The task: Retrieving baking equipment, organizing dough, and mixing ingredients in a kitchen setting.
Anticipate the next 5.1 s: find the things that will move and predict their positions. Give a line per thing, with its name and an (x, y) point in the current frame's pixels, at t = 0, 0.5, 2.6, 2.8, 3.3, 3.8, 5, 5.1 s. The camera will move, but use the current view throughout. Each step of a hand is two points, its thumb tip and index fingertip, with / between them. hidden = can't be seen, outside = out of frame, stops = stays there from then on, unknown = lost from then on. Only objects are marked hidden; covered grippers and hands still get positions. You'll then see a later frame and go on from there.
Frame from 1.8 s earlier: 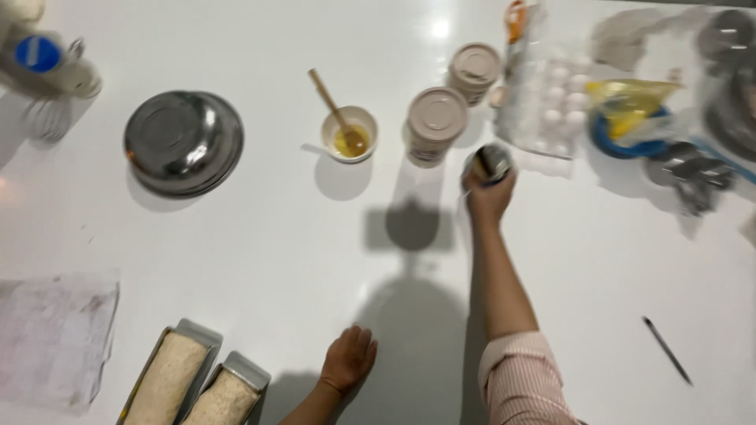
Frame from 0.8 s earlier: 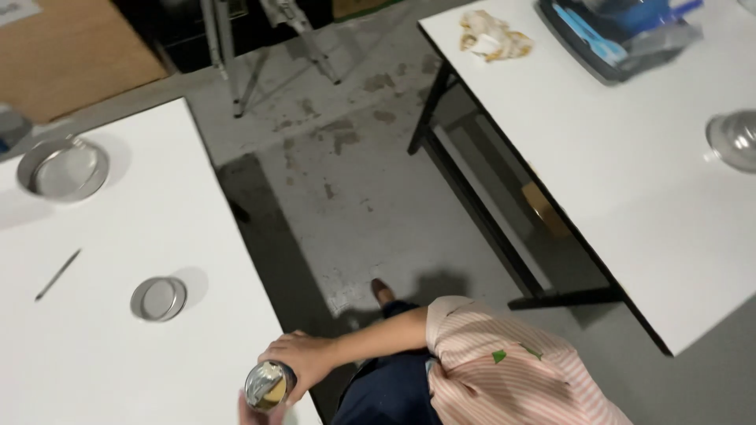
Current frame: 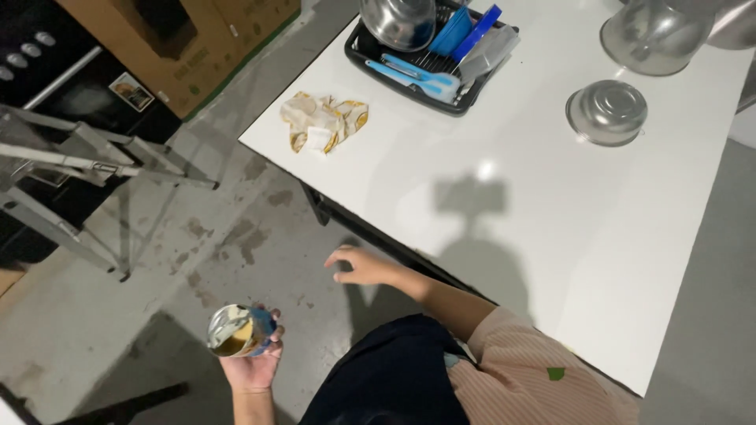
opened blue-labelled tin can: (241, 331) (178, 184) (222, 128) (227, 129) (250, 124) (247, 128) (170, 297) (150, 354)
small blue plastic bowl: (450, 34) (450, 34) hidden (403, 61) (372, 155) (372, 155) (311, 181) (254, 221)
left hand: (223, 328)/(259, 309) (170, 180)/(203, 171) (212, 122)/(241, 121) (219, 123)/(246, 122) (241, 118)/(267, 118) (235, 122)/(262, 120) (146, 309)/(174, 287) (124, 370)/(151, 342)
right hand: (337, 284)/(326, 268) (357, 171)/(356, 164) unknown

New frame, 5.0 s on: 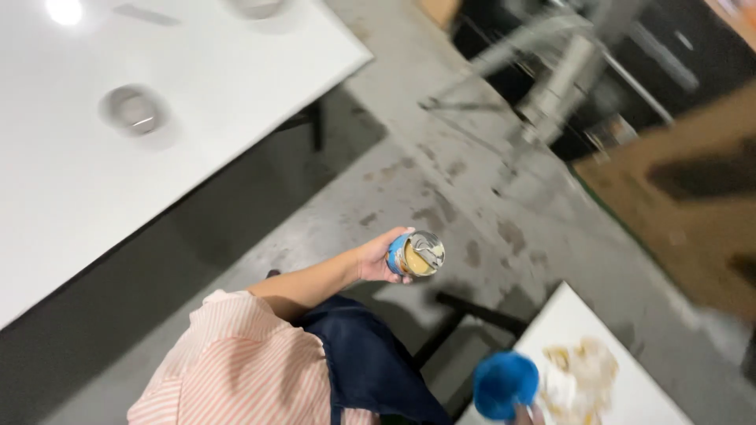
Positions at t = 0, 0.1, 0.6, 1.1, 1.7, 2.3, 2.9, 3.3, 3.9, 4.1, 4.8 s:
opened blue-labelled tin can: (416, 254) (362, 231) (17, 226) outside (262, 132) (510, 296) (512, 299) (511, 306) (342, 268) (207, 243) outside
small blue plastic bowl: (506, 385) (472, 313) (159, 164) (53, 149) stops
blue silicone pastry brush with clear handle: hidden (482, 365) (188, 134) (166, 168) hidden hidden hidden hidden (134, 145) stops
metal spoon: hidden hidden hidden hidden hidden hidden hidden outside (448, 352) (197, 312) outside
left hand: (409, 226)/(425, 255) (357, 205)/(377, 231) (22, 224)/(72, 208) outside/(36, 249) (261, 125)/(294, 147) (501, 268)/(504, 293) (501, 270)/(503, 292) (499, 275)/(504, 299) (329, 225)/(358, 241) (192, 208)/(229, 226) outside/(8, 237)
right hand: (500, 385)/(509, 374) (484, 331)/(490, 322) (198, 151)/(206, 147) (158, 159)/(170, 143) (482, 315)/(481, 307) outside outside outside (481, 351)/(470, 347) (220, 333)/(210, 329) outside

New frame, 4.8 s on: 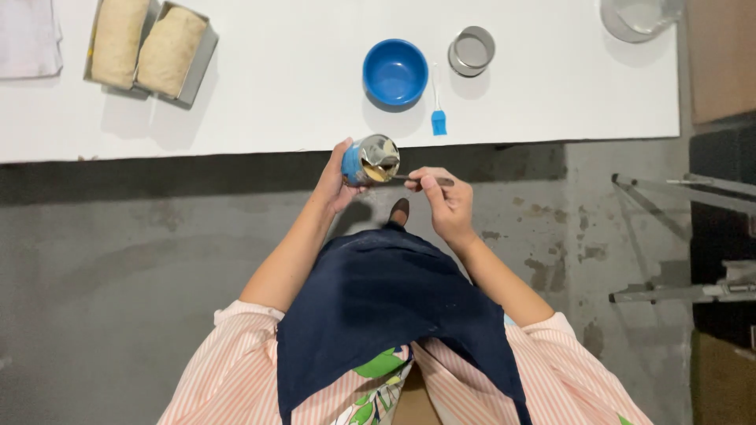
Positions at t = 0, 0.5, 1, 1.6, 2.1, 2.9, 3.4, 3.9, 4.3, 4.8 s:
opened blue-labelled tin can: (371, 161) (385, 100) (344, 59) (350, 42) (346, 30) stops
small blue plastic bowl: (395, 73) (395, 73) (395, 73) (395, 73) (395, 73) (433, 83) (548, 107) (682, 148) outside outside
metal spoon: (411, 178) (429, 109) (431, 75) (402, 63) (406, 73) (439, 90) (572, 123) (698, 161) outside outside
left hand: (346, 138)/(370, 152) (358, 89)/(373, 99) (315, 53)/(342, 65) (331, 49)/(345, 62) (335, 70)/(338, 71) (407, 94)/(412, 65) (522, 114)/(528, 78) (655, 143)/(668, 116) outside outside
right hand: (428, 176)/(414, 176) (450, 99)/(436, 106) (463, 59)/(449, 67) (406, 77)/(404, 66) (413, 82)/(412, 73) (448, 113)/(450, 99) (585, 139)/(584, 128) (713, 177)/(713, 167) outside outside

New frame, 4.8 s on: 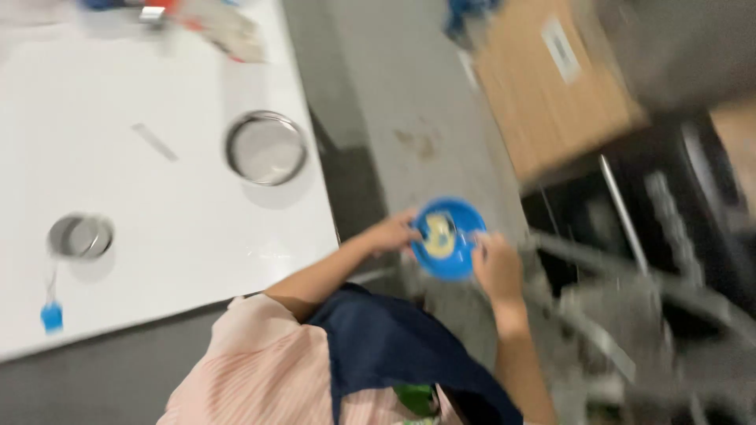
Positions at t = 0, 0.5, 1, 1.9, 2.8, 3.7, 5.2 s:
small blue plastic bowl: (449, 238) (459, 140) outside outside outside outside outside
metal spoon: (465, 235) (472, 128) outside outside outside outside outside
left hand: (420, 239)/(428, 228) (437, 153)/(436, 134) outside outside outside outside outside
right hand: (477, 246)/(475, 237) (503, 119)/(508, 99) outside outside outside outside outside

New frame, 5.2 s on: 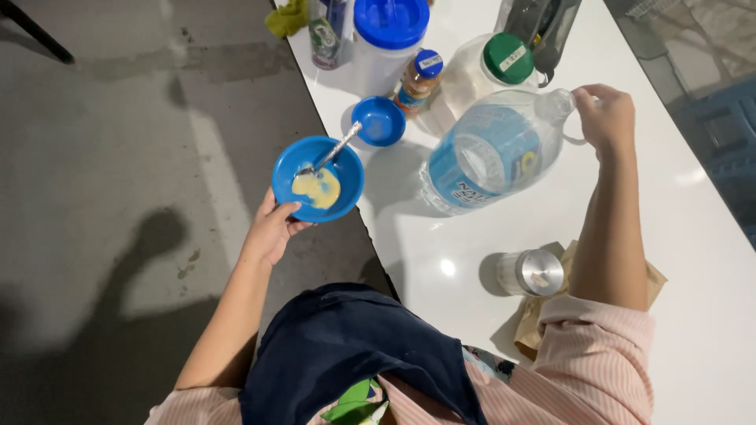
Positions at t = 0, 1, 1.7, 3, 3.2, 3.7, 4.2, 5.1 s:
small blue plastic bowl: (318, 178) (248, 217) (240, 233) (234, 237) (233, 238) (235, 241) stops
metal spoon: (332, 152) (252, 191) (240, 210) (233, 215) (233, 217) (234, 218) stops
clear 10-liter water jug: (494, 153) (372, 186) (361, 194) stops
left hand: (297, 204)/(294, 179) (242, 245)/(224, 224) (238, 259)/(223, 245) (233, 263)/(214, 248) (232, 263)/(211, 249) (234, 265)/(217, 251) (232, 267)/(211, 253) (233, 268)/(210, 254)
right hand: (579, 93)/(580, 94) (287, 191)/(280, 196) (260, 213)/(252, 213) (253, 217)/(245, 216) (253, 217)/(245, 217) (253, 220)/(245, 220) (252, 224)/(244, 223) (251, 227)/(243, 225)

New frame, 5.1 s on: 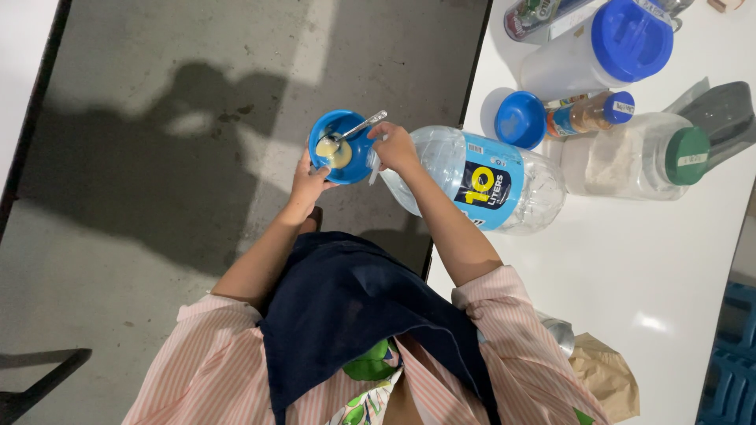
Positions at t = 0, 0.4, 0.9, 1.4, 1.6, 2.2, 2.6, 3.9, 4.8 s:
small blue plastic bowl: (344, 146) (343, 147) (343, 147) (366, 143) (388, 144) (385, 120) (374, 127) outside outside
metal spoon: (357, 129) (357, 129) (357, 130) (387, 127) (414, 130) (414, 107) (405, 110) outside outside
clear 10-liter water jug: (474, 179) (474, 178) (473, 178) (491, 181) (513, 190) (607, 224) (607, 224) hidden hidden
left hand: (329, 166)/(315, 139) (328, 168)/(318, 141) (328, 168)/(312, 140) (345, 163)/(340, 137) (361, 163)/(360, 132) (356, 135)/(361, 104) (345, 143)/(346, 116) outside outside
right hand: (377, 145)/(370, 138) (378, 144)/(370, 135) (378, 143)/(371, 135) (425, 146)/(420, 132) (520, 168)/(520, 150) outside (747, 200)/(731, 215) outside outside

